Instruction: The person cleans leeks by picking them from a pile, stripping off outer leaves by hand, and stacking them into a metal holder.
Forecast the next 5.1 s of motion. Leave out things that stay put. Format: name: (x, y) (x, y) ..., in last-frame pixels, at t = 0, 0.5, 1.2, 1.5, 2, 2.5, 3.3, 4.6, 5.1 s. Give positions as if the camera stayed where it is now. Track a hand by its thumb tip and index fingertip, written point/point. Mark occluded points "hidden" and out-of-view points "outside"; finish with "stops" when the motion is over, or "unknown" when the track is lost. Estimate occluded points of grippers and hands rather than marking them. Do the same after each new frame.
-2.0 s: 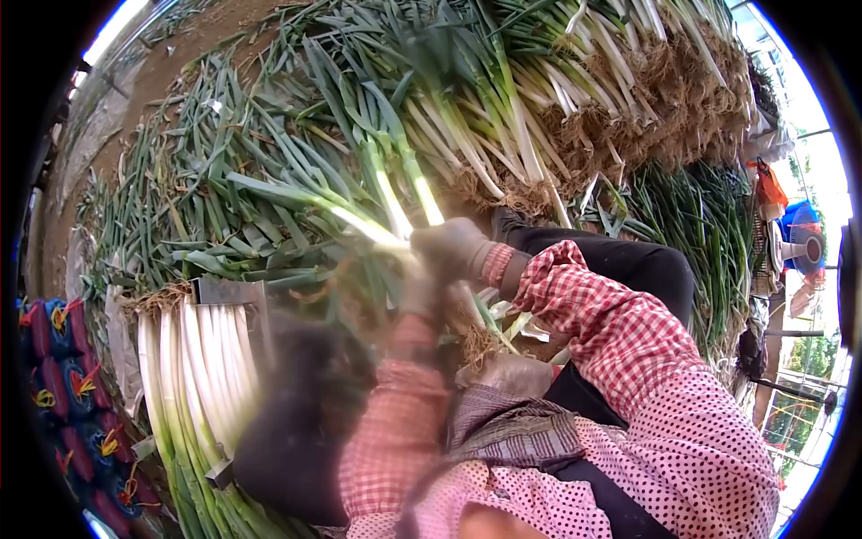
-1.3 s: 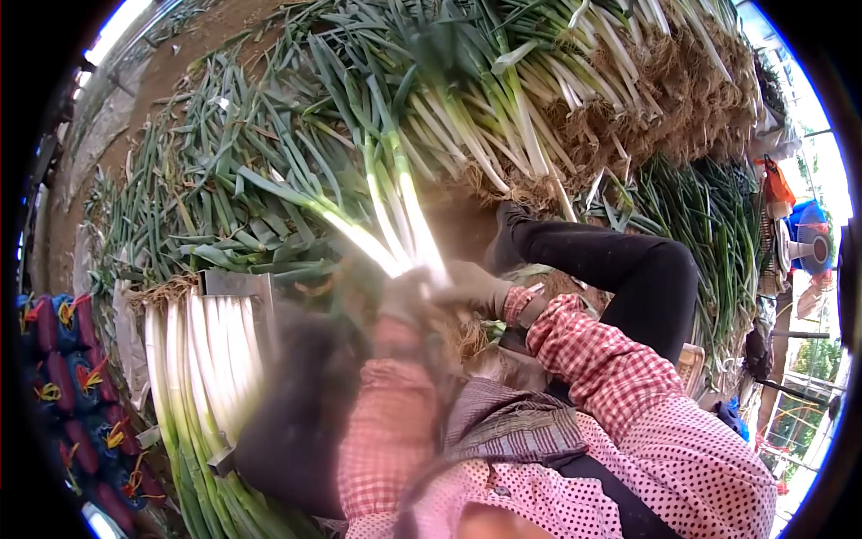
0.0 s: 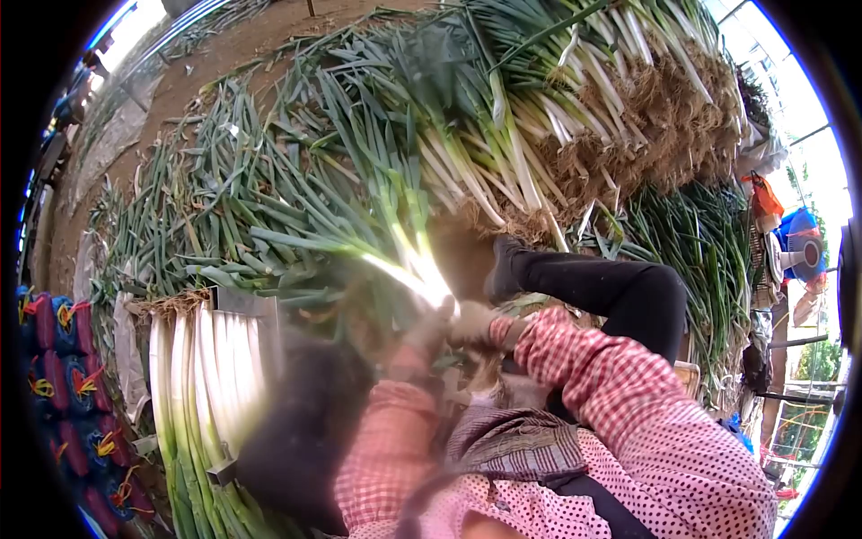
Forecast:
bunch of leeks: (395, 243) (573, 252) hidden hidden (174, 452) (166, 435) (163, 438) hidden hidden
left hand: (452, 295)/(464, 311) (502, 281)/(447, 234) unknown
right hand: (454, 337)/(461, 325) (737, 238)/(728, 208) unknown

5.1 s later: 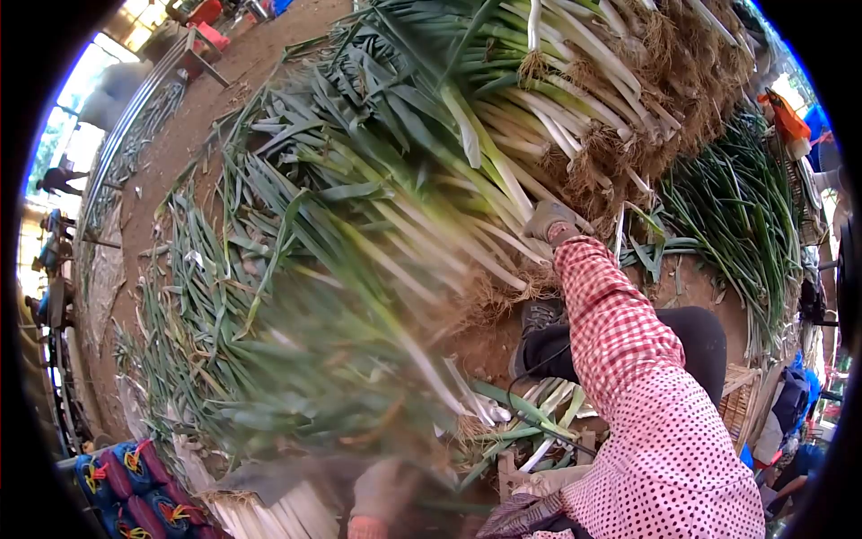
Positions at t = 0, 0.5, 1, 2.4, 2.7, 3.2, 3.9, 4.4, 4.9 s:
small bunch of leeks: (492, 162) (350, 305) (387, 347) (298, 397) (290, 446) (362, 446) outside outside outside
single slender leek: hidden (369, 419) (422, 466) stops
left hand: (418, 473)/(406, 463) (400, 405)/(424, 396) (436, 423)/(447, 415) (371, 418)/(374, 416) (377, 458)/(385, 457) (444, 440)/(464, 431) outside outside outside
right hand: (528, 225)/(540, 218) (393, 383)/(399, 372) (428, 408)/(437, 398) (407, 414)/(419, 403) (410, 474)/(402, 446) (458, 488)/(449, 466) outside outside outside/(260, 527)

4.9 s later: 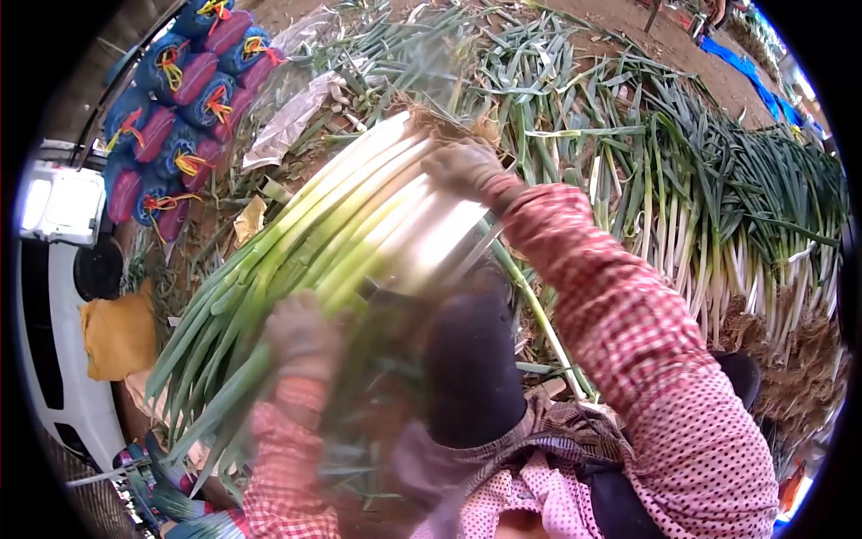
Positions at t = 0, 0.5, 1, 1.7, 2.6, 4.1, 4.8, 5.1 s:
small bunch of leeks: (353, 269) (362, 268) (366, 261) (354, 265) (309, 317) hidden hidden hidden
pair of leeks: hidden hidden hidden hidden hidden hidden (691, 210) (660, 171)
left hand: (346, 306)/(308, 302) (350, 307)/(316, 303) (347, 300)/(313, 299) (352, 306)/(317, 298) (296, 416)/(250, 414) (353, 211)/(349, 186) (654, 266)/(646, 261) (641, 233)/(640, 240)
right hand: (431, 161)/(439, 170) (438, 162)/(448, 170) (448, 237)/(448, 210) (444, 204)/(460, 194) (417, 176)/(433, 180) (617, 292)/(615, 286) (681, 262)/(680, 265) (675, 246)/(688, 241)

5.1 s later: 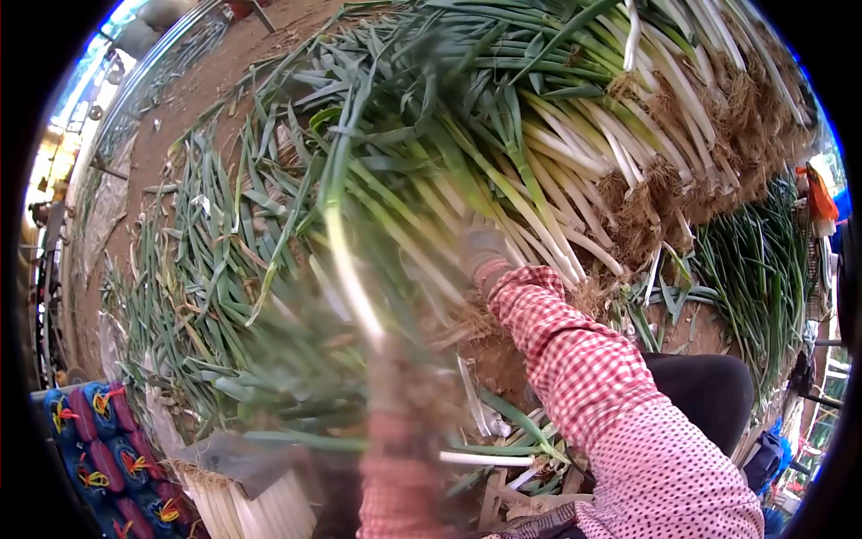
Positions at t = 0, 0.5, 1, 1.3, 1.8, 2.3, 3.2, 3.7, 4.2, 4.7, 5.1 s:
pair of leeks: (337, 236) (294, 340) (349, 398) (369, 420) (370, 444) outside outside outside outside outside hidden
left hand: (395, 339)/(400, 349) (379, 405)/(387, 405) (429, 458)/(439, 448) (437, 480)/(463, 468) (467, 490)/(444, 470) outside outside outside outside unknown
right hand: (467, 240)/(477, 211) (446, 305)/(449, 293) (443, 471)/(450, 446) (450, 472)/(451, 455) (498, 524)/(500, 498) unknown

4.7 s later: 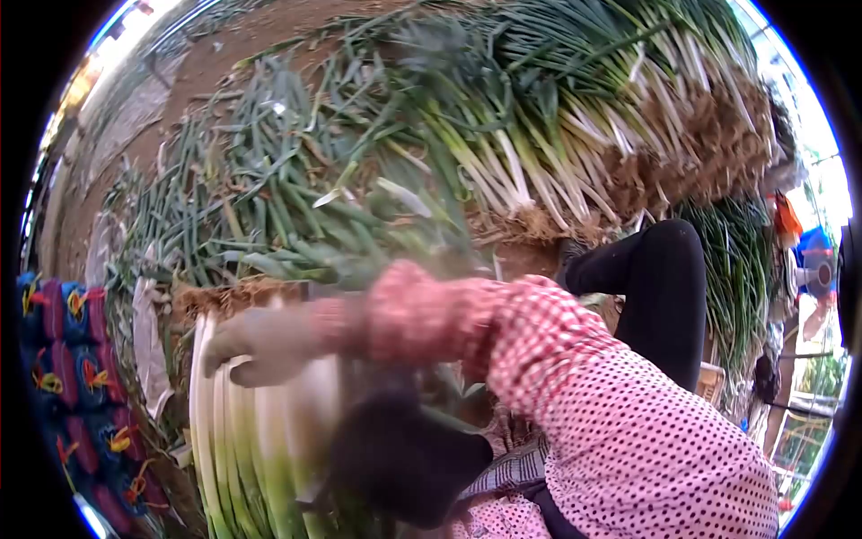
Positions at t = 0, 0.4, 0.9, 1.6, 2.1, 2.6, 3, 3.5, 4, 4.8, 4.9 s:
single slender leek: (431, 335) (431, 335) (440, 322) (434, 255) (422, 247) hidden hidden hidden hidden hidden hidden
bunch of leeks: hidden (468, 140) (470, 125) (478, 246) (469, 256) (478, 279) (449, 265) (495, 270) (687, 339) (252, 459) (249, 453)
right hand: (275, 359)/(254, 359) (488, 229)/(491, 218) (503, 179)/(511, 173) (517, 323)/(524, 300) (528, 337)/(528, 322) (561, 372)/(554, 347) (512, 325)/(515, 300) (583, 286)/(584, 271) (814, 362)/(823, 347) (255, 359)/(238, 349) (255, 361)/(239, 344)

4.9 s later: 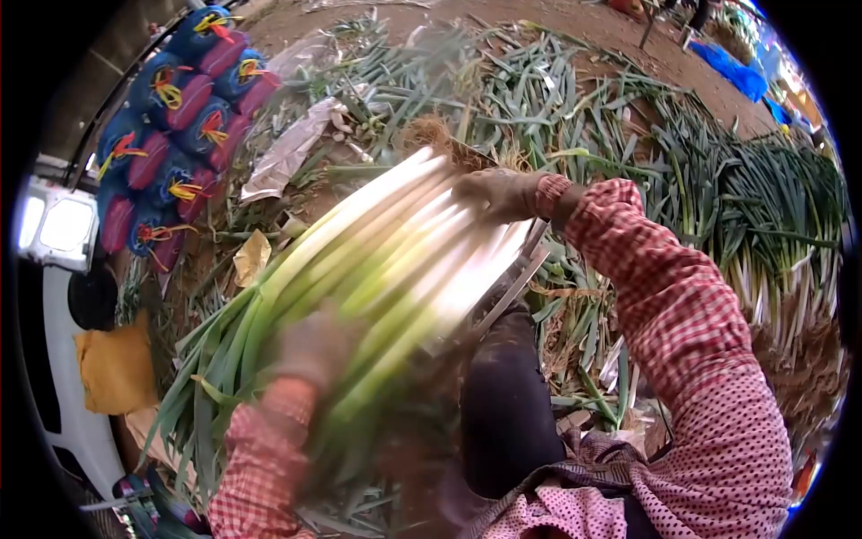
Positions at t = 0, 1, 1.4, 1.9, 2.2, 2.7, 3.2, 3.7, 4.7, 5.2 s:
handful of leeks: (649, 310) (649, 310) (610, 273) (607, 257) (625, 211) (614, 278) (623, 217) (651, 231) (669, 317) (636, 310)

